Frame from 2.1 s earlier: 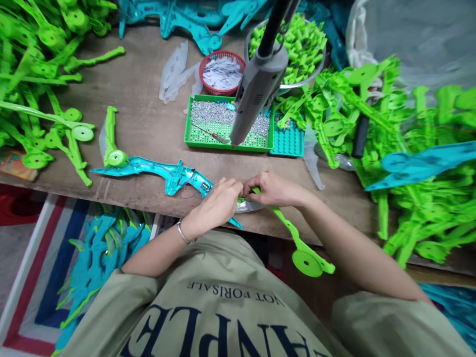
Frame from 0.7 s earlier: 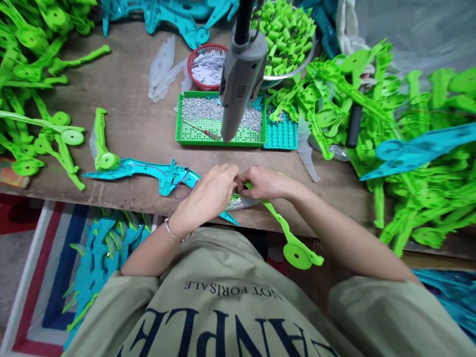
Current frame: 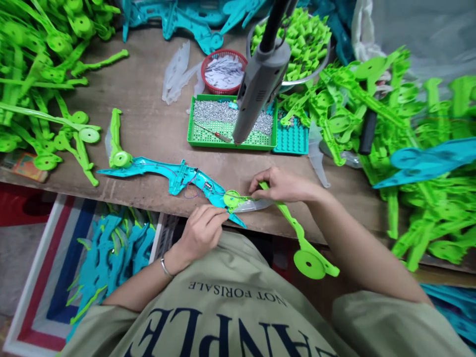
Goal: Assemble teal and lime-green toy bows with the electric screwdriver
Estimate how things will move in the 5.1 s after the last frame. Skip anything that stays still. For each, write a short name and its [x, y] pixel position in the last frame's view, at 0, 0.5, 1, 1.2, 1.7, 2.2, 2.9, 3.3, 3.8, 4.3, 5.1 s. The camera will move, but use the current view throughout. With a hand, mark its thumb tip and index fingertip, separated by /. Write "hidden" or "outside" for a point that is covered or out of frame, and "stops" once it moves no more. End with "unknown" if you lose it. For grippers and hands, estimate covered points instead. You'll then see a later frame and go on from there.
lime-green bow limb cover: [299, 236] [276, 213] [263, 194] [262, 192] [260, 192] [260, 192] [261, 193] [261, 193] [261, 193] [262, 193] [268, 191]
left hand: [218, 220]/[230, 218] [261, 239]/[260, 208] [246, 207]/[251, 193] [244, 206]/[249, 192] [245, 205]/[245, 191] [247, 212]/[249, 188] [244, 211]/[248, 192] [244, 212]/[249, 193] [244, 211]/[249, 192] [245, 211]/[250, 189] [248, 214]/[251, 186]
right hand: [254, 196]/[252, 197] [311, 186]/[316, 184] [297, 177]/[296, 179] [293, 175]/[291, 177] [288, 174]/[289, 176] [283, 176]/[292, 178] [286, 176]/[295, 177] [286, 176]/[290, 178] [287, 174]/[290, 177] [288, 172]/[291, 177] [255, 189]/[256, 191]

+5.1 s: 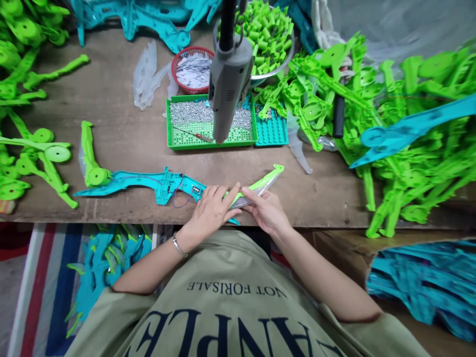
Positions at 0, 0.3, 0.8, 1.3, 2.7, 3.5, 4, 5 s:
lime-green bow limb cover: [256, 186] [251, 190] [249, 192] [254, 194] [258, 191] [261, 194] [260, 195] [271, 202]
teal toy bow with green limbs: [165, 184] [166, 186] [164, 186] [169, 188] [171, 183] [175, 192] [170, 193] [168, 194]
left hand: [240, 212]/[239, 184] [225, 190]/[237, 172] [221, 197]/[228, 198] [210, 197]/[215, 195] [220, 194]/[231, 198] [228, 197]/[236, 197] [222, 201]/[229, 205] [220, 205]/[226, 207]
right hand: [243, 188]/[245, 188] [241, 189]/[244, 189] [242, 192]/[244, 190] [246, 195]/[248, 192] [255, 191]/[255, 190] [257, 196]/[259, 193] [253, 200]/[259, 195] [251, 211]/[256, 202]

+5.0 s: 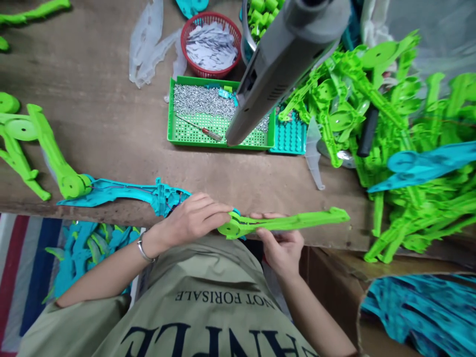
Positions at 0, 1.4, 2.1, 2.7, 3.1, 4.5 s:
lime-green bow limb cover: [281, 222] [257, 211] [252, 216] [252, 225] [267, 231] [347, 190]
left hand: [223, 219]/[228, 220] [239, 227]/[234, 188] [241, 231]/[238, 207] [239, 229]/[237, 209] [240, 227]/[236, 210] [244, 221]/[238, 211]
right hand: [255, 227]/[262, 217] [225, 235]/[225, 198] [231, 238]/[235, 211] [254, 228]/[254, 206] [257, 234]/[267, 210] [311, 189]/[304, 179]

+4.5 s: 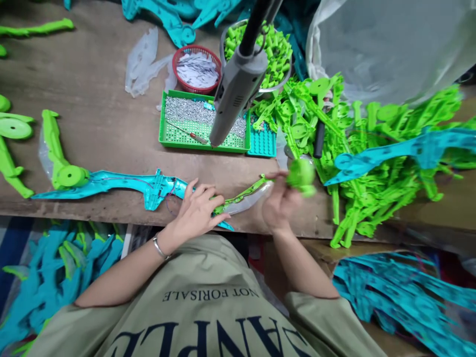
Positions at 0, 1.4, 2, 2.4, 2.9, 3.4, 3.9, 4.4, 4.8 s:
lime-green bow limb cover: [299, 177] [282, 201] stops
left hand: [228, 215]/[222, 206] [220, 204]/[222, 207] [221, 204]/[223, 207] [220, 203]/[222, 207] [221, 201]/[220, 206] [218, 215]/[220, 203] [223, 227]/[222, 202] stops
right hand: [277, 180]/[272, 173] [240, 209]/[234, 203] [240, 209]/[234, 205] [239, 209]/[232, 207] [238, 210]/[231, 205] [237, 214]/[233, 212] [232, 216]/[232, 218] [230, 213]/[230, 217] [252, 210]/[248, 213]

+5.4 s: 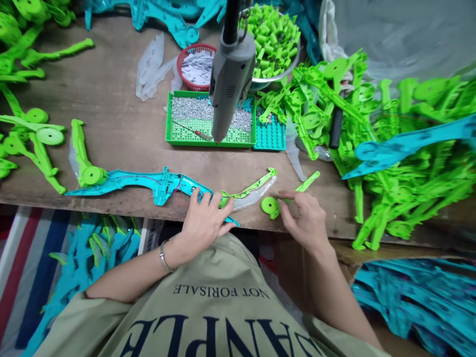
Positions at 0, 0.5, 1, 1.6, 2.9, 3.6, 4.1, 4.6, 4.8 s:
lime-green bow limb cover: [293, 193] [293, 193] [288, 200] [297, 213] [257, 204] [252, 178] [254, 181] [254, 180] [245, 168]
left hand: [231, 222]/[231, 200] [231, 223]/[230, 200] [232, 225]/[229, 200] [225, 223]/[231, 198] [242, 235]/[235, 196] [228, 199]/[231, 187] [229, 201]/[232, 191] [228, 201]/[232, 191] [222, 197]/[224, 184]
right hand: [280, 202]/[277, 199] [287, 197]/[283, 194] [293, 208]/[283, 201] [301, 188]/[317, 179] [282, 185]/[291, 179] [278, 175]/[279, 171] [274, 171]/[281, 168] [268, 170]/[271, 168] [268, 172]/[271, 167]

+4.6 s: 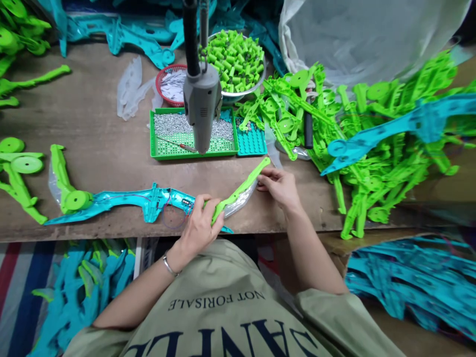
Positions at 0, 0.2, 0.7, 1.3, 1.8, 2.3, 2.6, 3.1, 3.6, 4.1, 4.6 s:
lime-green bow limb cover: [241, 188] [228, 179] [236, 216] [282, 233] [284, 227] [286, 221] [287, 217] stops
left hand: [220, 211]/[222, 200] [212, 208]/[213, 195] [214, 236]/[220, 223] [208, 216]/[209, 212] [209, 206]/[210, 207] [209, 207]/[209, 211] [209, 207]/[209, 209] [205, 208]/[210, 211] [191, 205]/[193, 204] [194, 205]/[194, 206] [203, 205]/[203, 207]
right hand: [254, 176]/[258, 173] [254, 177]/[257, 172] [272, 176]/[264, 177] [281, 189]/[282, 186] [227, 203]/[221, 204] stops

